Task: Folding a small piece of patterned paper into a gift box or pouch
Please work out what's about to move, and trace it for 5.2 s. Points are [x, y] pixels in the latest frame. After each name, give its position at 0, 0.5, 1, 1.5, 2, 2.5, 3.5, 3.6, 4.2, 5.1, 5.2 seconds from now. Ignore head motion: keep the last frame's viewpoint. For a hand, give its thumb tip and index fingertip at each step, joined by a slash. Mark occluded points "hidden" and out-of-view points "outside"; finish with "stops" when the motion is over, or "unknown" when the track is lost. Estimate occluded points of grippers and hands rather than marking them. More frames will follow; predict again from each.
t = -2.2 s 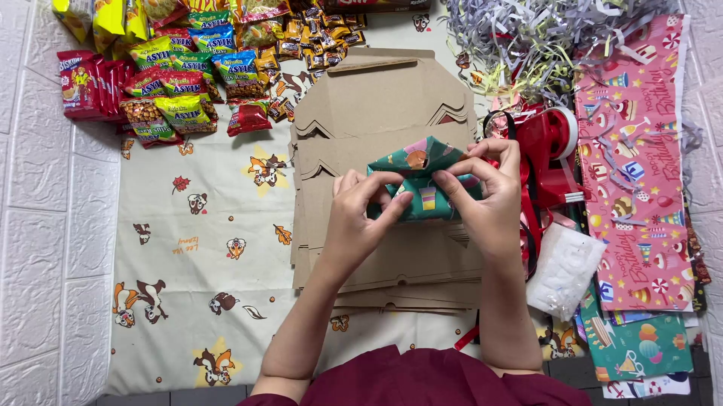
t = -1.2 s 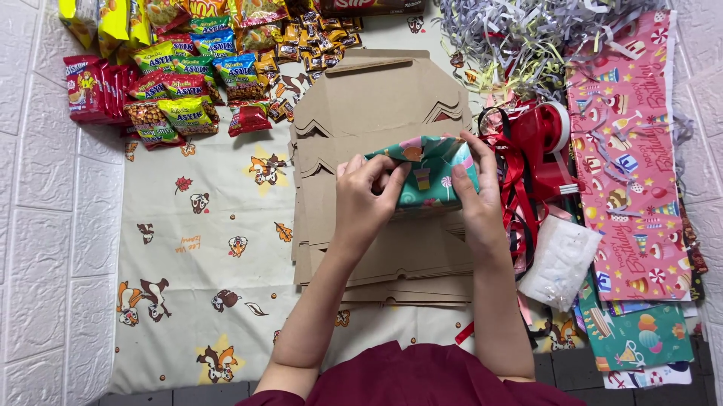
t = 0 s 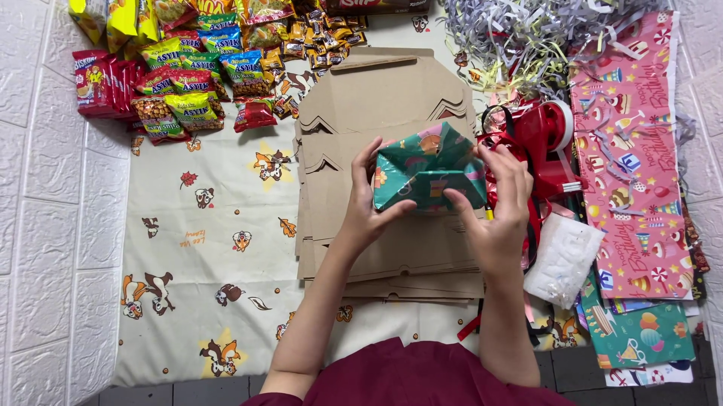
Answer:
left hand: [417, 206]/[376, 141] [404, 213]/[394, 205] [399, 198]/[388, 201] [401, 200]/[384, 202] [407, 186]/[383, 130] [396, 170]/[381, 134] [413, 173]/[424, 155] [411, 174]/[422, 160] [407, 180]/[429, 168] [407, 177]/[430, 163] [408, 174]/[433, 158]
right hand: [447, 189]/[484, 149] [468, 187]/[467, 196] [453, 179]/[470, 154] [437, 160]/[441, 157] [436, 151]/[445, 151] [424, 174]/[422, 167] [453, 155]/[439, 153] [449, 154]/[438, 158] [436, 177]/[432, 180] [418, 189]/[422, 174] [418, 186]/[421, 170]

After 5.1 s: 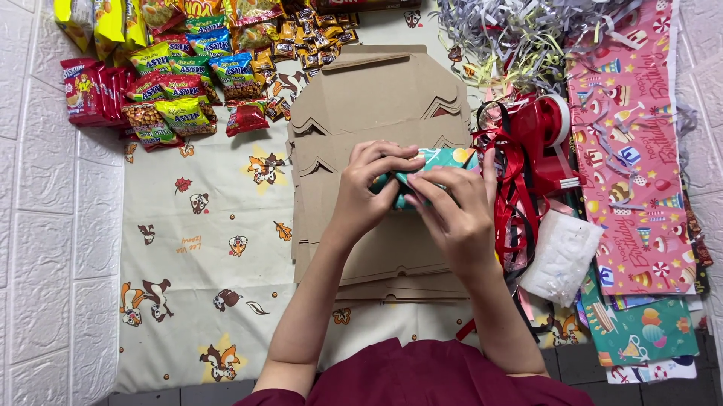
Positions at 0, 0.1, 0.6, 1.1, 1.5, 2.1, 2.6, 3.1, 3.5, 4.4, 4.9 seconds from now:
left hand: [399, 178]/[421, 165] [400, 175]/[424, 160] [401, 172]/[423, 157] [414, 168]/[421, 172] [414, 169]/[418, 172] [421, 180]/[423, 176] [422, 200]/[433, 191] [421, 211]/[431, 200] [422, 209]/[428, 198] [415, 204]/[409, 180] [416, 217]/[376, 133]
right hand: [408, 192]/[412, 176] [408, 188]/[410, 172] [406, 182]/[410, 171] [428, 176]/[420, 176] [424, 181]/[419, 183] [423, 196]/[413, 198] [416, 220]/[441, 161] [421, 213]/[430, 178] [428, 227]/[499, 137] [430, 199]/[412, 202] [428, 208]/[423, 196]

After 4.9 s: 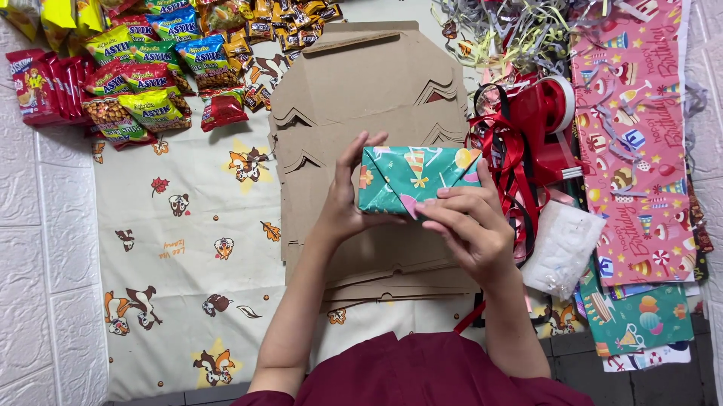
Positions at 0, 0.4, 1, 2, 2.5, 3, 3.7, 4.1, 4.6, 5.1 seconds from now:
left hand: [410, 222]/[364, 133] [403, 217]/[368, 140] [405, 215]/[367, 143] [406, 213]/[368, 140] [403, 211]/[359, 133] [415, 209]/[419, 179] [413, 212]/[419, 191] [411, 206]/[417, 189] [409, 204]/[413, 186] [408, 215]/[344, 140]
right hand: [424, 219]/[418, 205] [415, 208]/[414, 200] [417, 204]/[417, 206] [409, 202]/[408, 191] [411, 224]/[406, 204] [424, 218]/[416, 211] [467, 144]/[462, 130] [500, 151]/[474, 134] [436, 216]/[480, 138] [433, 206]/[484, 140]

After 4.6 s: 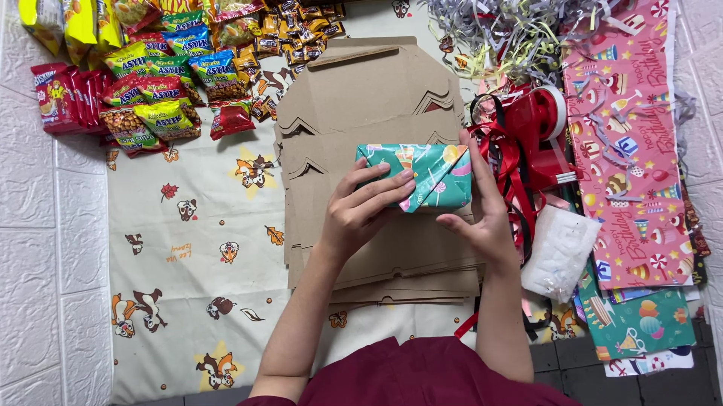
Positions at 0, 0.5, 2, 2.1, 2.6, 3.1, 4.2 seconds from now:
teal patterned paper-wrapped gift box: [415, 177] [411, 173] [399, 165] [400, 165] [396, 171] [400, 178] [401, 171]
left hand: [408, 203]/[412, 186] [408, 215]/[346, 144] [385, 207]/[357, 165] [385, 206]/[363, 167] [388, 205]/[375, 170] [392, 213]/[382, 184] [398, 195]/[379, 193]
right hand: [434, 214]/[475, 140] [432, 205]/[479, 143] [426, 197]/[435, 161] [423, 196]/[432, 160] [410, 202]/[419, 163] [409, 214]/[417, 196] [413, 174]/[415, 177]

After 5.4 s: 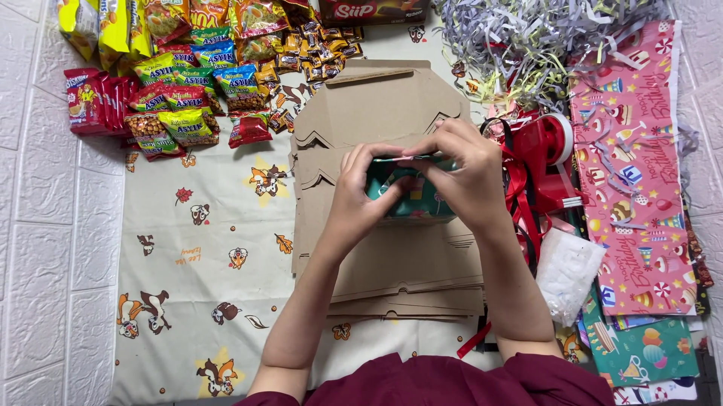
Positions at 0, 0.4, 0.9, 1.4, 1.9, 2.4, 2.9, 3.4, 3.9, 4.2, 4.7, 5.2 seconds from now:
left hand: [410, 181]/[399, 152] [404, 180]/[397, 154] [402, 192]/[406, 173] [406, 192]/[409, 178] [409, 198]/[418, 189] [410, 202]/[420, 196] [409, 212]/[423, 205] [419, 222]/[420, 225] [418, 223]/[418, 228] [413, 222]/[414, 228] [416, 227]/[412, 224] [410, 218]/[392, 213]
right hand: [408, 159]/[412, 154] [394, 162]/[395, 158] [439, 169]/[428, 163] [441, 183]/[430, 166] [421, 221]/[425, 177] [420, 219]/[421, 181] [419, 216]/[421, 185] [420, 216]/[421, 187] [419, 218]/[420, 188] [419, 218]/[417, 196] [425, 213]/[415, 214] [413, 217]/[420, 208]

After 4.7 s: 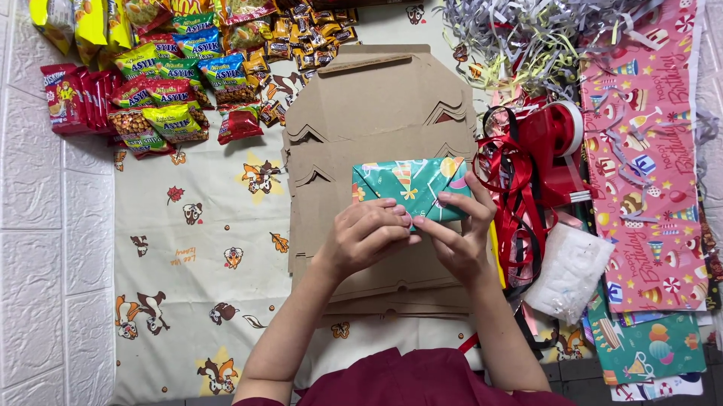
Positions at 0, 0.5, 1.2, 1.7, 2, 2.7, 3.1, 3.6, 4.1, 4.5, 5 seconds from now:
small piece of clear tape: hidden hidden hidden hidden [581, 171] [575, 212] [575, 207] [407, 233] [403, 219] stops
left hand: [412, 236]/[409, 232] [407, 224]/[387, 221] [402, 219]/[390, 223] [403, 220]/[401, 227] [402, 218]/[396, 226] [399, 220]/[389, 220] [396, 220]/[387, 217] [401, 222]/[392, 217] [396, 224]/[391, 215] [400, 215]/[387, 209] [404, 207]/[386, 205]
right hand: [424, 217]/[412, 220] [410, 222]/[418, 213] [577, 177]/[586, 171] [572, 175]/[576, 178] [587, 162]/[587, 171] [582, 207]/[579, 214] [588, 225]/[589, 204] [408, 232]/[459, 210] [404, 222]/[452, 215] [405, 219]/[451, 218] [406, 220]/[448, 224]

